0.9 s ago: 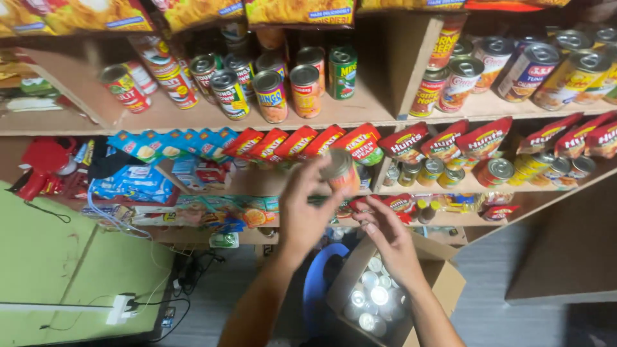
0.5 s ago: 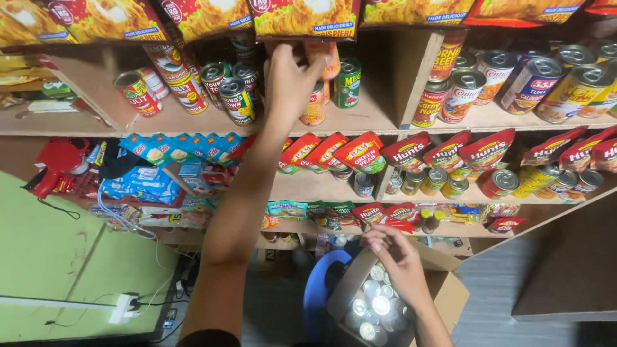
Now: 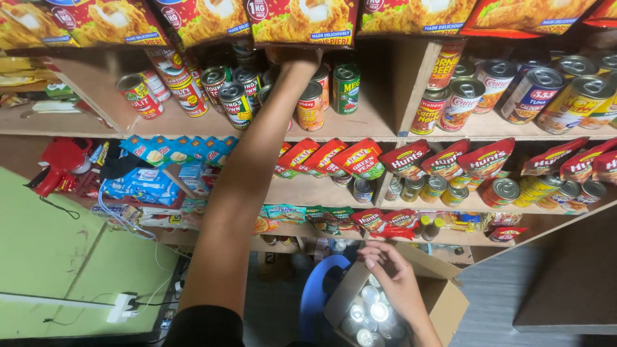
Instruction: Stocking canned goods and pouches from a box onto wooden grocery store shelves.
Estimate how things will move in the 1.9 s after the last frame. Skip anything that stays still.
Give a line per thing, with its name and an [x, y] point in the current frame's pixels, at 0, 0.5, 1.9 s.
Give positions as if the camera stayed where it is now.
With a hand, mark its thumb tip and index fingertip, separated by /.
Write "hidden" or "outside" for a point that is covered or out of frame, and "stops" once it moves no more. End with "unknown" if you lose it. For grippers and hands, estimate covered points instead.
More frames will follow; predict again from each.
left hand: [325, 34]/[314, 18] [336, 35]/[328, 17] [370, 328]/[370, 312]
right hand: [369, 262]/[367, 245] [368, 262]/[366, 245] [381, 317]/[388, 310]

